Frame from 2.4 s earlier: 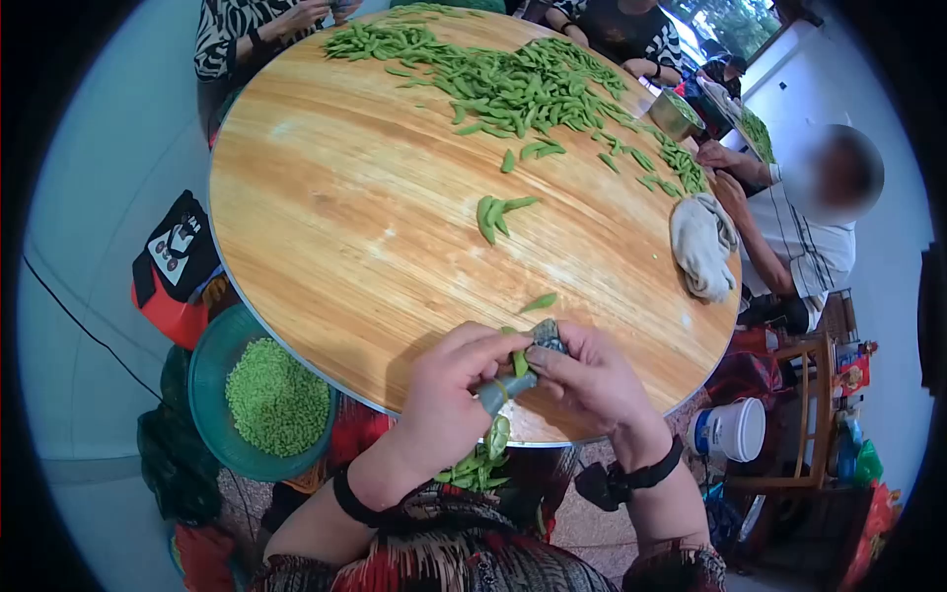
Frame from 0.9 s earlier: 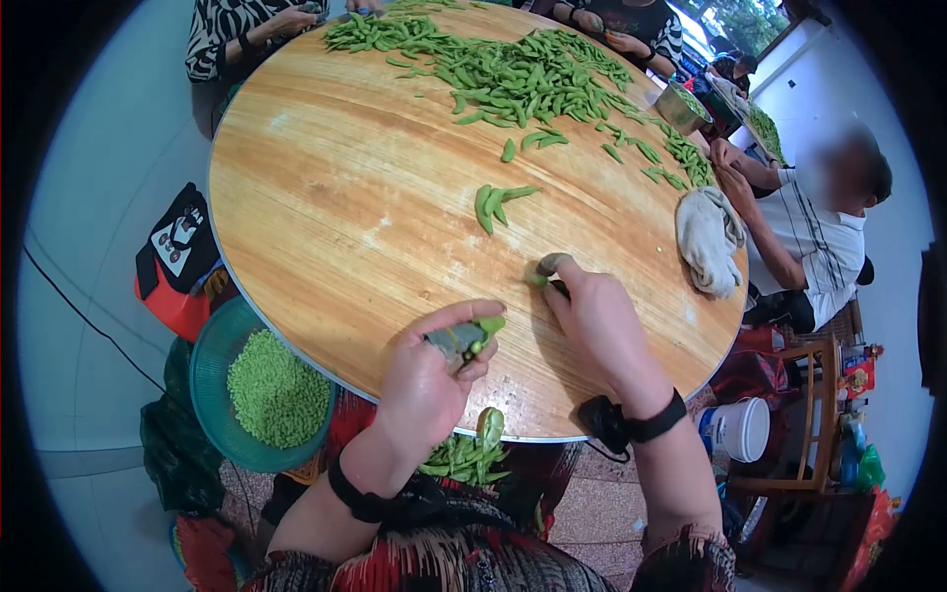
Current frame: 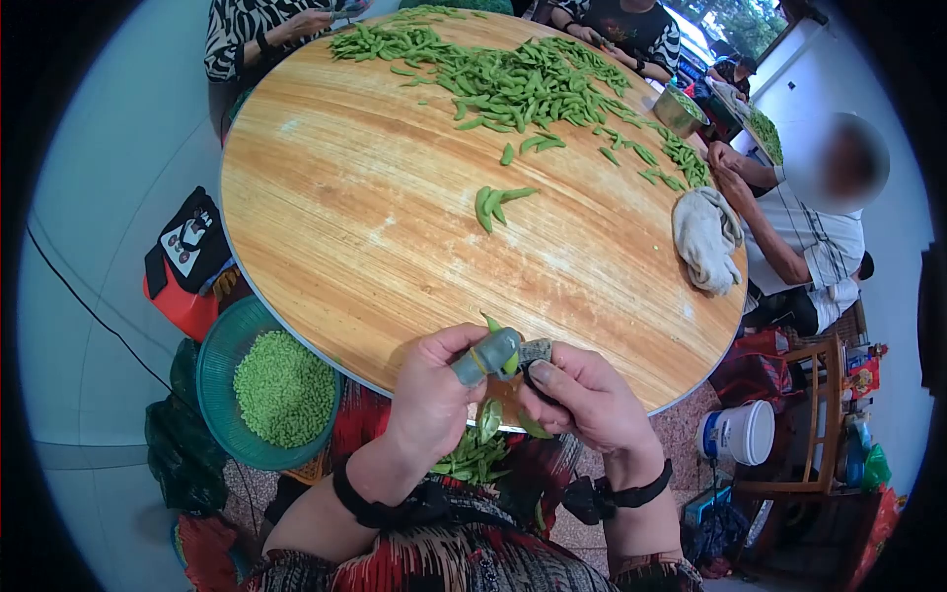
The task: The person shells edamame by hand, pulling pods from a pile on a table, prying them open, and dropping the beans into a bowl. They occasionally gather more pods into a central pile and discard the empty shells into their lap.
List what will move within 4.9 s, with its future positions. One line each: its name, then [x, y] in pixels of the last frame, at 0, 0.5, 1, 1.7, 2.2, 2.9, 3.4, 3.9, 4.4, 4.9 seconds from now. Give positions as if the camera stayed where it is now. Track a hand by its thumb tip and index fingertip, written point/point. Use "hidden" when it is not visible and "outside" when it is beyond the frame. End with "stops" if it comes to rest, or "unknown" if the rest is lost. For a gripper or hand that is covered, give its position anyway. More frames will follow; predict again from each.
green edamame pod: [503, 346] [497, 331] [479, 344] hidden hidden hidden hidden hidden hidden hidden
green edamame pod: [518, 194] [518, 194] [500, 195] [503, 341] [516, 355] [517, 317] [531, 352] [497, 335] [513, 346] [469, 286]
left hand: [490, 350]/[500, 339] [501, 349]/[503, 336] [482, 347]/[502, 325] [486, 340]/[508, 333] [516, 360]/[524, 354] [515, 340]/[520, 294] [507, 354]/[524, 317] [502, 334]/[510, 325] [524, 365]/[532, 357] [478, 304]/[486, 285]
right hand: [538, 363]/[530, 391] [519, 355]/[509, 371] [499, 191]/[532, 207] [545, 358]/[539, 393] [536, 373]/[530, 397] [539, 321]/[535, 330] [534, 334]/[528, 346] [537, 356]/[528, 381] [537, 367]/[523, 383] [495, 317]/[503, 347]

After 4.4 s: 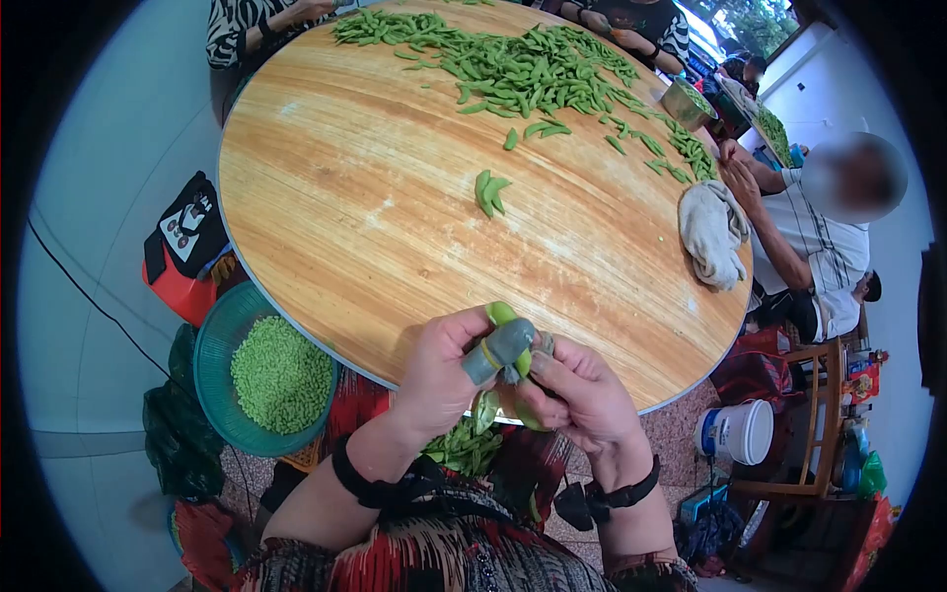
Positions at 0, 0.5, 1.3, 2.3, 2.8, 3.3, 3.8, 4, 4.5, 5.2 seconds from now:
green edamame pod: [511, 334] [456, 257] hidden hidden hidden hidden hidden hidden hidden hidden
green edamame pod: hidden hidden [509, 290] [506, 325] [502, 282] [520, 308] [529, 299] hidden hidden hidden
green edamame pod: hidden hidden [476, 204] [476, 204] [476, 204] [476, 204] [476, 204] [476, 204] [489, 222] [500, 321]
left hand: [522, 354]/[530, 346] [476, 290]/[484, 270] [511, 338]/[532, 292] [514, 338]/[516, 328] [501, 293]/[509, 263] [510, 309]/[527, 256] [494, 323]/[504, 296] [455, 287]/[462, 284] [448, 273]/[465, 260] [486, 310]/[500, 308]
right hand: [536, 357]/[521, 373] [493, 304]/[501, 335] [519, 330]/[528, 335] [529, 349]/[518, 369] [524, 293]/[531, 305] [538, 280]/[531, 271] [551, 255]/[553, 242] [529, 367]/[518, 358] [521, 223]/[531, 212] [534, 332]/[528, 365]

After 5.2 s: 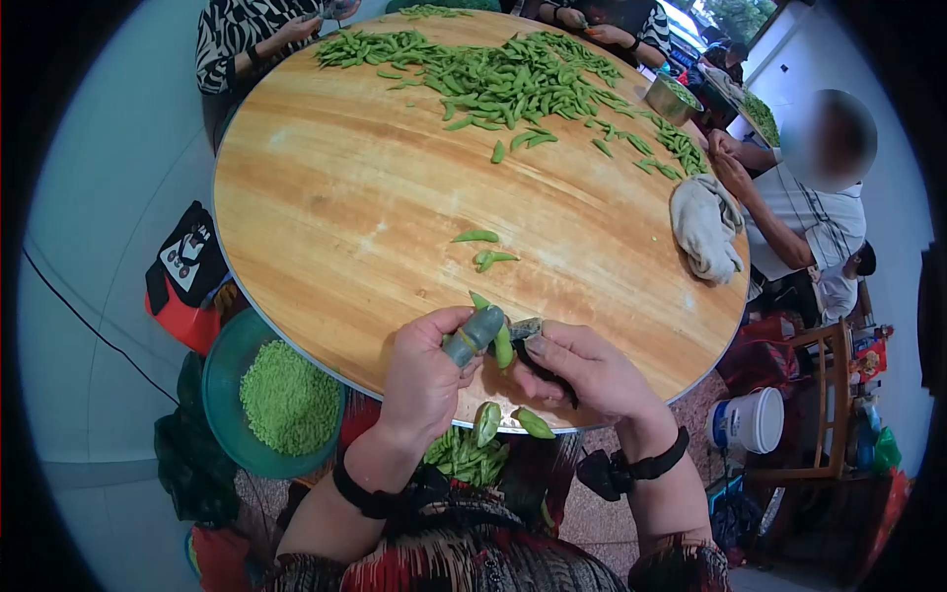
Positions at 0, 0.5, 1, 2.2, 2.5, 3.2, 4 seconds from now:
green edamame pod: [497, 334] [513, 359] [489, 304] [478, 287] [475, 271] hidden hidden
green edamame pod: [476, 237] [476, 237] [476, 237] [476, 237] [476, 237] [467, 234] [476, 349]
left hand: [483, 325]/[496, 321] [503, 340]/[513, 343] [505, 314]/[498, 288] [477, 303]/[489, 279] [464, 303]/[475, 275] [242, 344]/[245, 324] [481, 343]/[490, 332]
right hand: [531, 343]/[527, 376] [536, 357]/[519, 377] [522, 325]/[531, 330] [486, 314]/[503, 309] [492, 295]/[509, 287] [499, 224]/[504, 213] [527, 360]/[510, 392]

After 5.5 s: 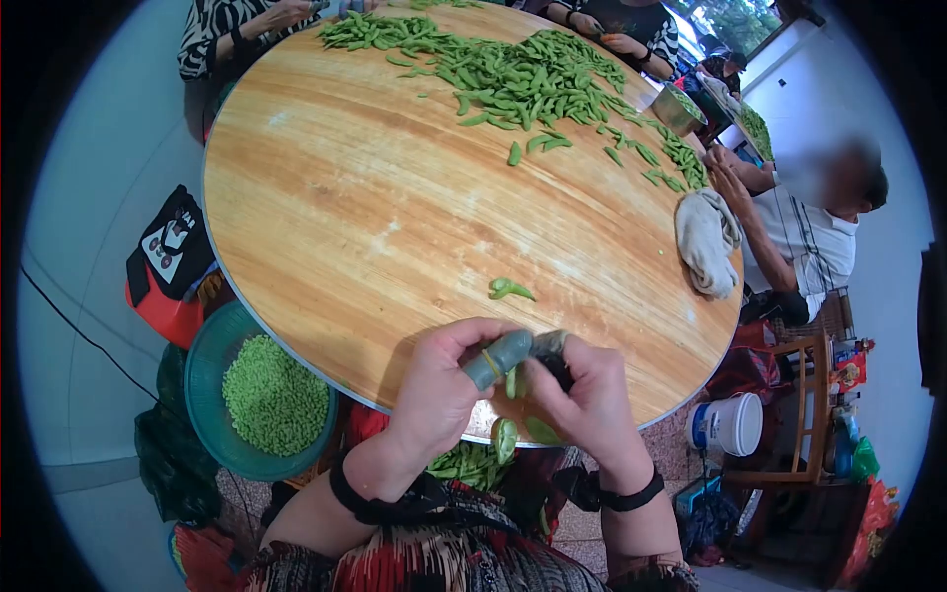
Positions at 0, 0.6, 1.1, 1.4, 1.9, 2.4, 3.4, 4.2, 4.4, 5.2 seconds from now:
green edamame pod: [511, 376] [533, 381] hidden hidden hidden hidden hidden hidden hidden hidden
small edamame pod piece: [511, 289] [511, 289] [511, 289] [490, 391] hidden hidden hidden hidden hidden hidden
bunch of edamame pods: [530, 87] [530, 87] [530, 87] [530, 87] [530, 87] [527, 84] [543, 265] [529, 259] stops
left hand: [509, 355]/[521, 331] [535, 378]/[538, 363] [348, 359]/[362, 318] [278, 406]/[281, 362] [557, 223]/[536, 120] [497, 63]/[488, 57] [522, 261]/[531, 215] [517, 344]/[531, 343] [524, 360]/[535, 360] [542, 395]/[541, 375]
right hand: [528, 365]/[538, 363] [550, 387]/[544, 395] [524, 415]/[510, 400] [507, 385]/[511, 371] [628, 227]/[628, 231] [579, 99]/[580, 91] [646, 279]/[651, 255] [560, 391]/[544, 417] [544, 393]/[538, 428] [549, 403]/[552, 413]

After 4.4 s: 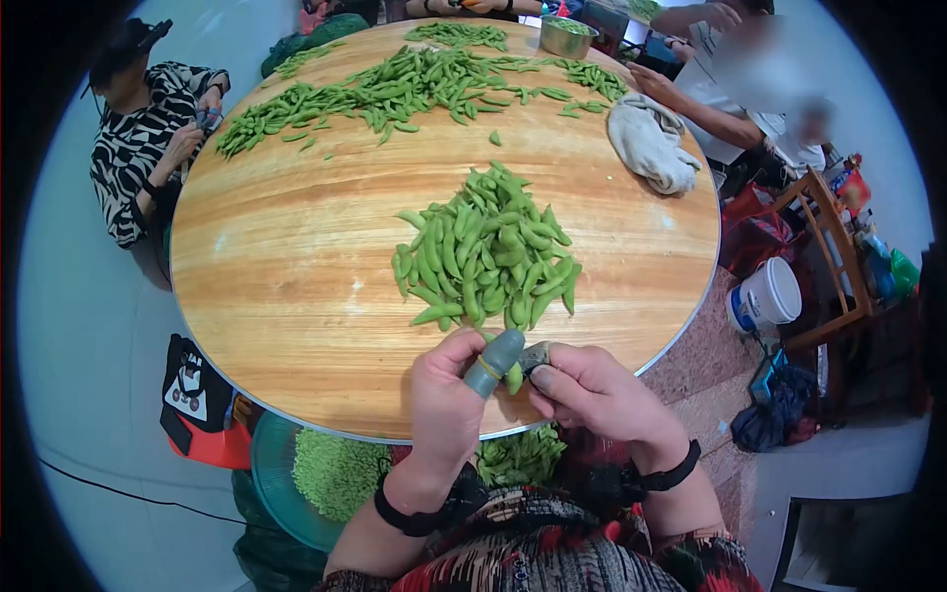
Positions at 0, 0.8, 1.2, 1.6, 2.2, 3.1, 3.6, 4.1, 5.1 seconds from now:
green edamame pod: [509, 369] [525, 368] [514, 380] [544, 444] hidden hidden hidden hidden hidden
green edamame pod: hidden hidden hidden hidden [543, 318] [534, 362] [524, 355] [550, 374] hidden
green edamame pod: hidden hidden hidden hidden hidden [579, 298] [579, 298] [575, 303] [566, 314]
left hand: [506, 353]/[515, 347] [542, 373]/[537, 354] [513, 367]/[531, 346] [474, 384]/[478, 354] [532, 372]/[526, 344] [532, 357]/[522, 360] [543, 369]/[533, 349] [552, 371]/[539, 318] [573, 374]/[572, 332]
right hand: [537, 373]/[548, 405] [554, 375]/[564, 381] [535, 386]/[546, 380] [566, 429]/[558, 424] [564, 316]/[578, 306] [573, 370]/[577, 399] [560, 368]/[568, 384] [574, 342]/[569, 322] [588, 327]/[591, 324]

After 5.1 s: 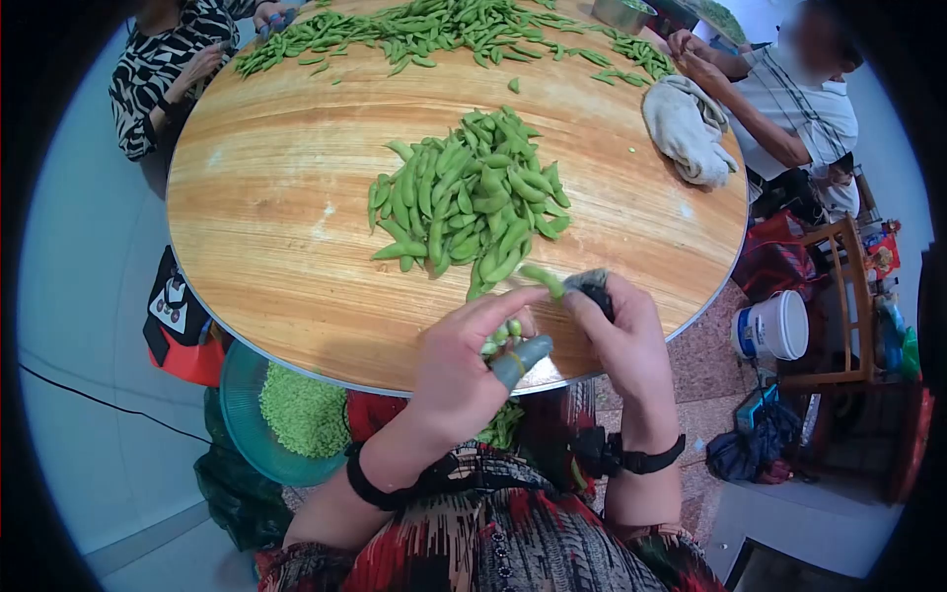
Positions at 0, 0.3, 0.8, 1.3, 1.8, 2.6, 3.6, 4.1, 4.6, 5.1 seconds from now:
green edamame pod: [543, 280] [526, 318] [517, 348] [506, 310] [525, 313] [529, 342] [510, 441] hidden hidden hidden
green edamame pod: hidden hidden hidden hidden hidden hidden [542, 270] [512, 364] [526, 369] [517, 340]
left hand: [533, 349]/[541, 300] [513, 325]/[522, 299] [516, 349]/[525, 334] [510, 338]/[502, 290] [518, 343]/[530, 301] [532, 353]/[530, 327] [516, 396]/[518, 376] [517, 375]/[507, 352] [547, 395]/[544, 379] [506, 352]/[509, 315]
right hand: [564, 300]/[571, 298] [580, 316]/[559, 326] [542, 358]/[526, 377] [536, 340]/[526, 363] [528, 327]/[538, 316] [549, 341]/[545, 341] [562, 286]/[552, 295] [562, 386]/[550, 411] [551, 381]/[544, 403] [533, 353]/[532, 348]

